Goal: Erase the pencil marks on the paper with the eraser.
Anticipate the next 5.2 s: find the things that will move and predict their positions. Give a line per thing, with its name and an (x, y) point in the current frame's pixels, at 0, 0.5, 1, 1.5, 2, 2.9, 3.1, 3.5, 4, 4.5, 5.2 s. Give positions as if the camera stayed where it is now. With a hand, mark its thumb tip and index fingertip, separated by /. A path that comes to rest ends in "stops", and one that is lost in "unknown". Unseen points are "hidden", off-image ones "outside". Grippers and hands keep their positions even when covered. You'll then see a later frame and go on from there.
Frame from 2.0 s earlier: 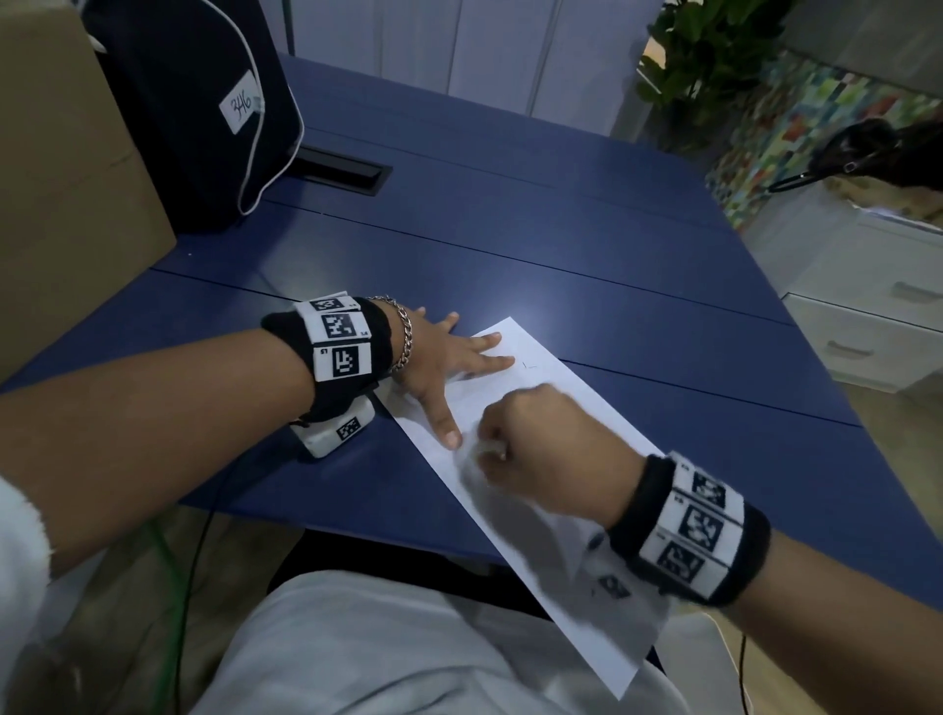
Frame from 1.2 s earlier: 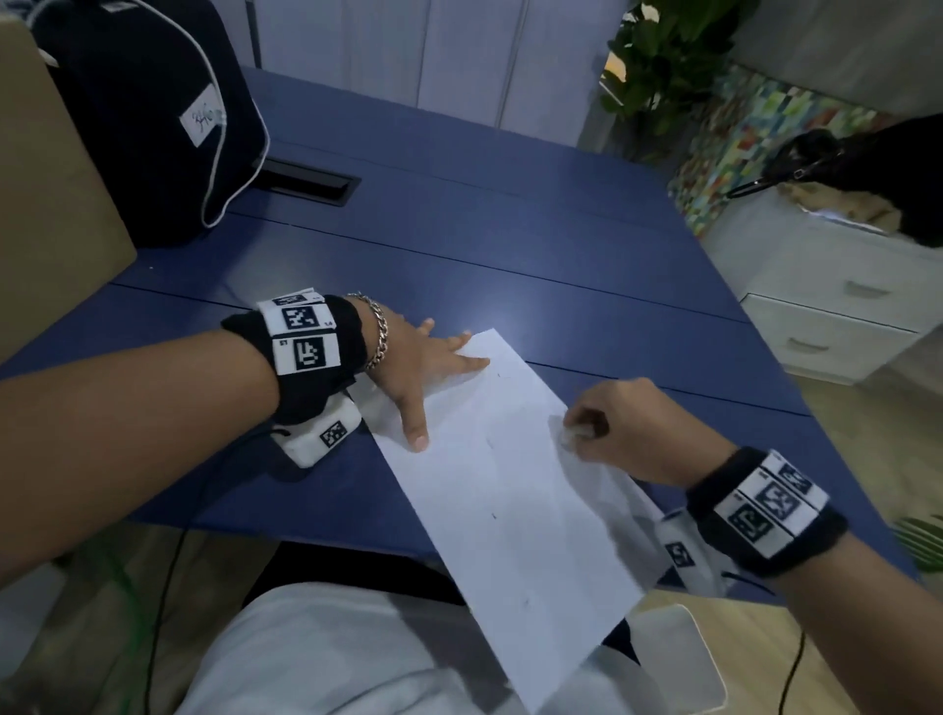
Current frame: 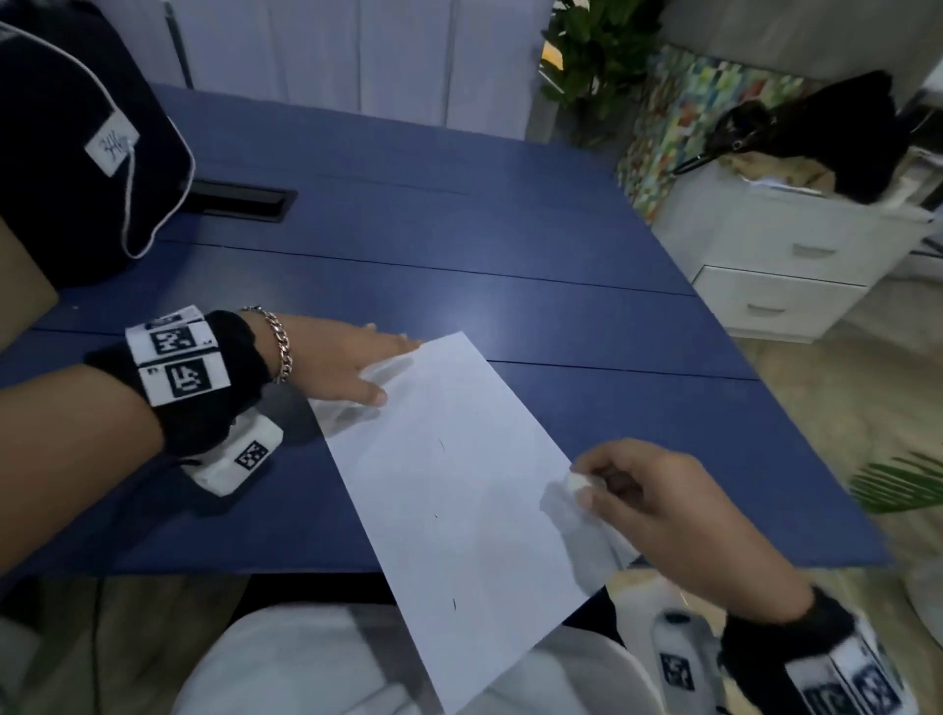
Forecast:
white sheet of paper: (464, 501) (478, 472) (477, 480) (482, 483) (476, 493) (479, 464) (478, 450) (476, 443) (476, 447) (471, 454) (473, 467)
small white eraser: (581, 485) (546, 442) (437, 422) (460, 395) (431, 454) (447, 433) (446, 432) (446, 433) (427, 445) (421, 413) (484, 441)
left hand: (388, 401)/(419, 337) (376, 426)/(411, 369) (372, 486)/(435, 368) (372, 487)/(433, 369) (371, 488)/(435, 370) (378, 484)/(430, 369) (373, 490)/(421, 376) (376, 489)/(422, 372) (375, 493)/(415, 366) (373, 493)/(412, 365) (383, 482)/(416, 368)
right hand: (580, 491)/(576, 485) (542, 457)/(537, 453) (444, 425)/(447, 429) (462, 403)/(456, 402) (434, 469)/(440, 470) (446, 448)/(453, 449) (449, 431)/(453, 438) (444, 443)/(456, 441) (431, 452)/(439, 453) (428, 427)/(424, 423) (487, 445)/(484, 447)

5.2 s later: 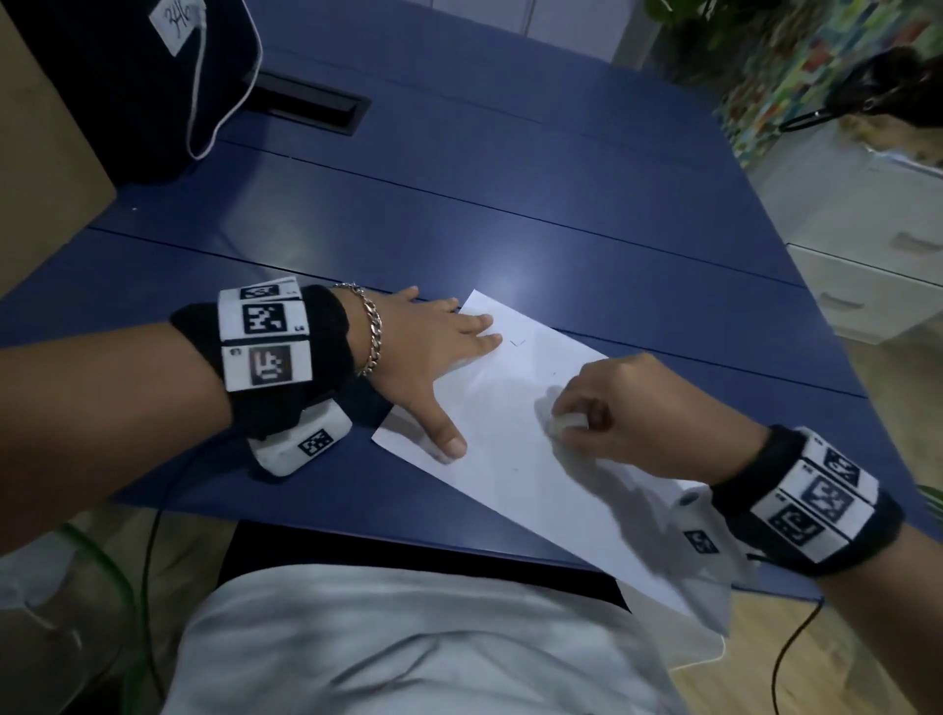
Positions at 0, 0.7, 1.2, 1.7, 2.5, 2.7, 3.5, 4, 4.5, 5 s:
white sheet of paper: (548, 450) (549, 466) (551, 464) (551, 463) (556, 459) (556, 462) (557, 465) (557, 462) (558, 513) (560, 514)
small white eraser: (566, 425) (498, 419) (527, 352) (528, 379) (601, 461) (517, 438) (488, 418) (558, 393) (516, 369) (511, 378)
left hand: (454, 453)/(492, 328) (442, 456)/(490, 324) (445, 455)/(490, 323) (442, 454)/(490, 322) (415, 445)/(476, 334) (419, 458)/(483, 332) (416, 462)/(482, 332) (429, 459)/(479, 324) (434, 472)/(490, 330) (431, 475)/(488, 330)
right hand: (568, 430)/(565, 431) (501, 426)/(513, 434) (537, 363)/(549, 368) (540, 387)/(549, 393) (600, 476)/(594, 467) (525, 461)/(516, 451) (489, 432)/(489, 431) (561, 405)/(554, 396) (520, 384)/(509, 373) (516, 393)/(510, 385)

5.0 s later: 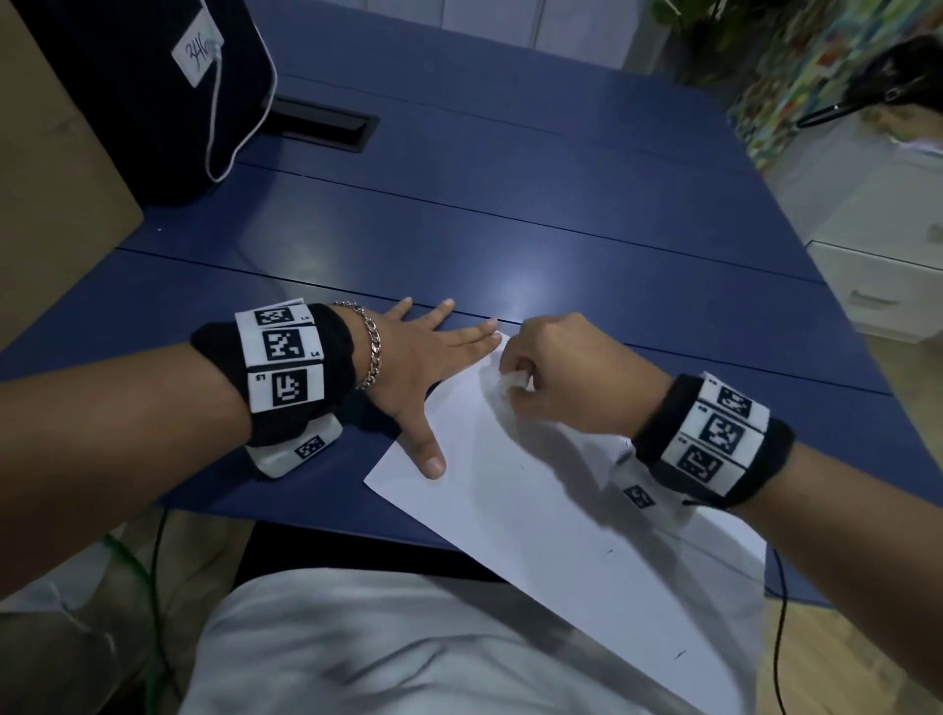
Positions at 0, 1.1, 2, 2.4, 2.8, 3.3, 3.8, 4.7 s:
white sheet of paper: (566, 516) (561, 484) (575, 510) (586, 496) (581, 476) (584, 474) (587, 472) (590, 456)
small white eraser: (514, 380) (684, 509) (515, 376) (518, 362) (504, 349) (497, 362) (495, 357) (489, 367)
left hand: (435, 477)/(492, 334) (454, 431)/(489, 344) (464, 443)/(494, 326) (471, 446)/(488, 327) (449, 460)/(479, 326) (449, 460)/(478, 325) (447, 460)/(477, 326) (441, 467)/(478, 329)
right hand: (519, 395)/(513, 388) (687, 530)/(674, 507) (532, 383)/(505, 373) (526, 373)/(507, 369) (507, 354)/(503, 352) (505, 371)/(502, 371) (499, 369)/(496, 368) (496, 380)/(489, 373)

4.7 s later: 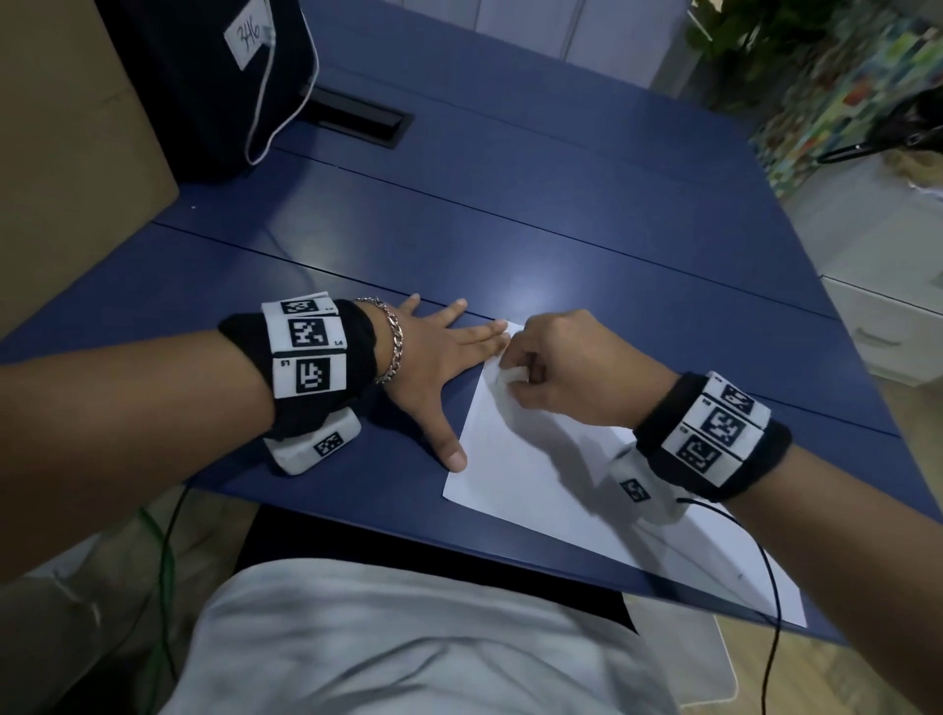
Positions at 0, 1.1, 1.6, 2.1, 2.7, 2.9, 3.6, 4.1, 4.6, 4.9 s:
white sheet of paper: (607, 472) (608, 484) (607, 462) (604, 465) (612, 478) (607, 475) (609, 473) (612, 463) (607, 441) (604, 442)
small white eraser: (513, 374) (513, 377) (636, 340) (539, 386) (513, 394) (520, 379) (523, 377) (540, 382) (540, 407) (531, 413)
left hand: (460, 470)/(503, 335) (455, 478)/(502, 333) (472, 450)/(494, 313) (478, 471)/(507, 340) (474, 472)/(508, 337) (476, 470)/(507, 335) (476, 473)/(508, 339) (477, 472)/(503, 333) (479, 499)/(491, 358) (479, 502)/(493, 357)
right hand: (519, 388)/(512, 380) (522, 387)/(511, 377) (629, 341)/(638, 339) (548, 395)/(534, 386) (528, 406)/(507, 397) (532, 388)/(519, 386) (534, 393)/(516, 384) (546, 393)/(536, 384) (547, 414)/(540, 407) (543, 426)/(525, 424)

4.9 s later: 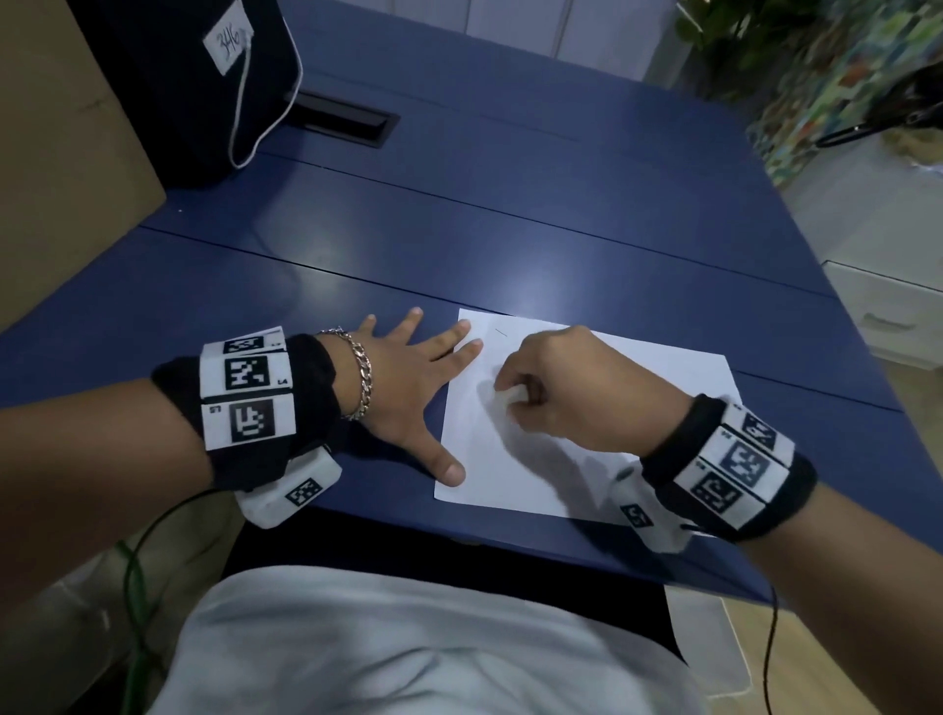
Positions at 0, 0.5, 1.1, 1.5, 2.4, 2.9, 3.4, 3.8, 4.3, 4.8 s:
white sheet of paper: (586, 422) (587, 423) (585, 423) (584, 421) (586, 433) (587, 436) (580, 436) (582, 444) (575, 432) (570, 433)
small white eraser: (511, 395) (511, 403) (498, 436) (505, 417) (467, 438) (514, 376) (649, 383) (730, 523) (688, 487) (594, 434)
left hand: (460, 485)/(475, 343) (460, 486)/(474, 344) (461, 484)/(473, 342) (459, 485)/(474, 342) (457, 492)/(469, 338) (457, 493)/(470, 338) (445, 490)/(472, 337) (476, 493)/(521, 395) (537, 465)/(541, 393) (544, 499)/(582, 372)
right hand: (523, 407)/(506, 406) (521, 416)/(504, 414) (510, 449)/(498, 440) (513, 437)/(505, 430) (482, 454)/(464, 440) (524, 390)/(512, 381) (645, 398)/(641, 376) (728, 543)/(727, 521) (687, 488)/(669, 497) (603, 438)/(616, 452)

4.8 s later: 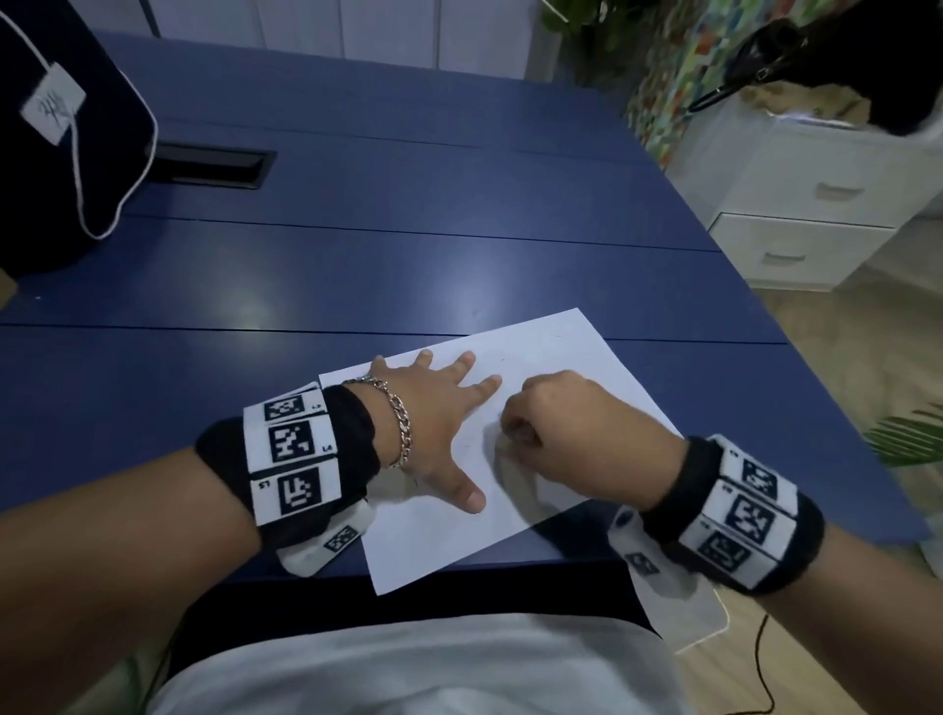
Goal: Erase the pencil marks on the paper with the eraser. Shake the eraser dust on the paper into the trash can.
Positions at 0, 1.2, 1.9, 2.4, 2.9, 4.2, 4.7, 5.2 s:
white sheet of paper: (494, 439) (463, 443) (456, 405) (456, 405) (451, 413) (590, 689) outside (614, 607)
small white eraser: (507, 439) (616, 469) (539, 515) (649, 456) stops
left hand: (478, 512)/(496, 377) (373, 436)/(399, 364) (390, 338)/(408, 306) (392, 283)/(390, 266) (425, 310)/(404, 281) (425, 655)/(459, 647) outside/(578, 713) (578, 607)/(575, 598)
right hand: (522, 438)/(536, 450) (626, 469)/(629, 472) (556, 527)/(549, 521) (651, 467)/(639, 455) (505, 589)/(497, 547) outside/(804, 710) outside (710, 670)/(697, 661)

